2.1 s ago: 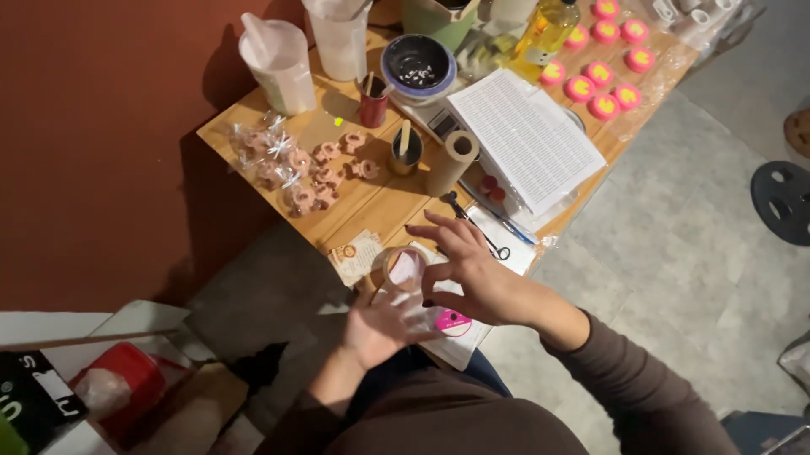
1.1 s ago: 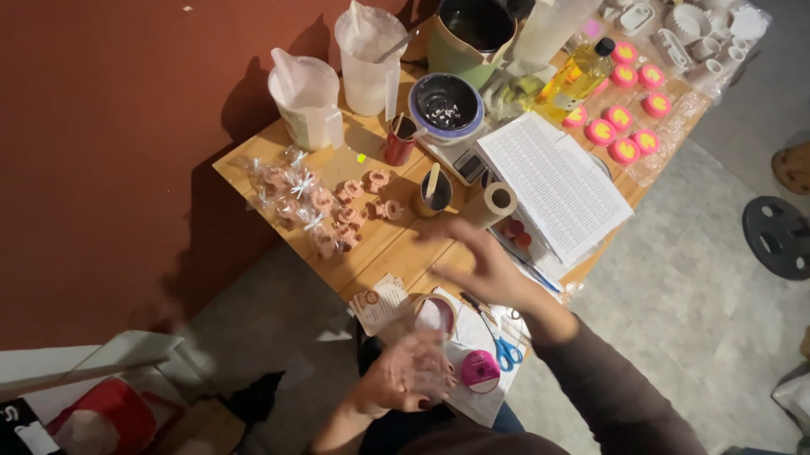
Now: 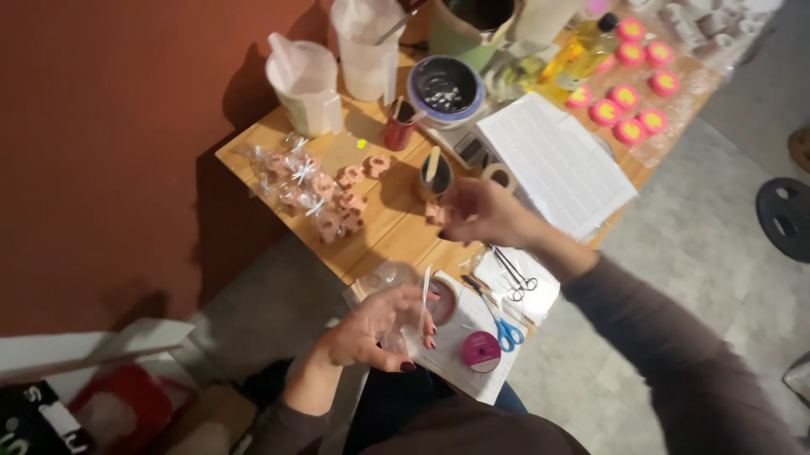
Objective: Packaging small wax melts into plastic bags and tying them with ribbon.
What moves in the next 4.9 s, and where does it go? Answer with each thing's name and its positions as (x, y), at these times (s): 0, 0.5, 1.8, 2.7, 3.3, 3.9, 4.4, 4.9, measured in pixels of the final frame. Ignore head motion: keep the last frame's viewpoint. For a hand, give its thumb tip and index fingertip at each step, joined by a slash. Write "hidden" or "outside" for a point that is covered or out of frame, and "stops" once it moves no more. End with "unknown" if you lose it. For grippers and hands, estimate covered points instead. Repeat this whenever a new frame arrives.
clear plastic bag: (395, 310) (480, 363) (654, 428) (628, 398) (630, 384) (610, 364) (484, 305) (449, 286)
peach animal-shaped wax melt: (438, 214) (569, 361) hidden hidden (595, 362) (580, 357) (476, 306) (444, 292)
left hand: (401, 365)/(433, 296) (465, 410)/(498, 340) (477, 285)/(558, 320) (483, 311)/(558, 334) (458, 292)/(529, 300) (540, 361)/(540, 286) (454, 267)/(450, 267) (425, 268)/(424, 273)
right hand: (446, 237)/(446, 214) (570, 360)/(532, 329) (588, 353)/(598, 345) (588, 336)/(595, 320) (568, 335)/(554, 311) (573, 299)/(546, 286) (481, 293)/(473, 270) (460, 265)/(450, 263)

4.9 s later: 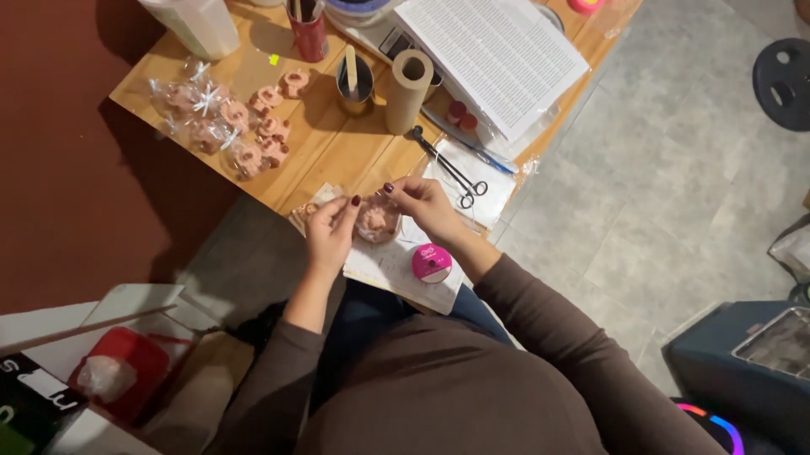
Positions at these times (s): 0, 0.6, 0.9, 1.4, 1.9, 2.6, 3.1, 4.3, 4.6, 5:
left hand: (356, 199)/(359, 205) (353, 193)/(360, 197) (332, 181)/(337, 182) (395, 252)/(392, 252) (403, 241)/(398, 242) (394, 259)/(391, 259) (410, 307)/(430, 297) (362, 196)/(365, 196) (361, 200)/(363, 198) (333, 184)/(337, 178)
right hand: (393, 190)/(384, 190) (393, 187)/(389, 190) (451, 168)/(444, 167) (473, 254)/(469, 252) (423, 288)/(436, 243) (474, 205)/(480, 206) (481, 296)/(482, 298) (383, 210)/(387, 186) (385, 208)/(376, 197) (391, 209)/(386, 208)

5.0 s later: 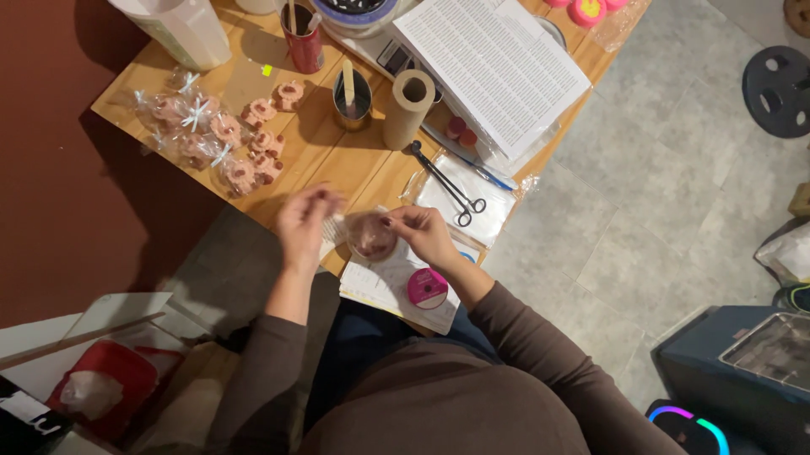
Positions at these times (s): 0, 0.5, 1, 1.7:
left hand: (329, 198)/(333, 191) (371, 223)/(362, 203) (365, 216)/(363, 207) (365, 219)/(367, 212)
right hand: (389, 222)/(384, 221) (385, 219)/(380, 219) (379, 210)/(373, 208) (417, 258)/(413, 252)

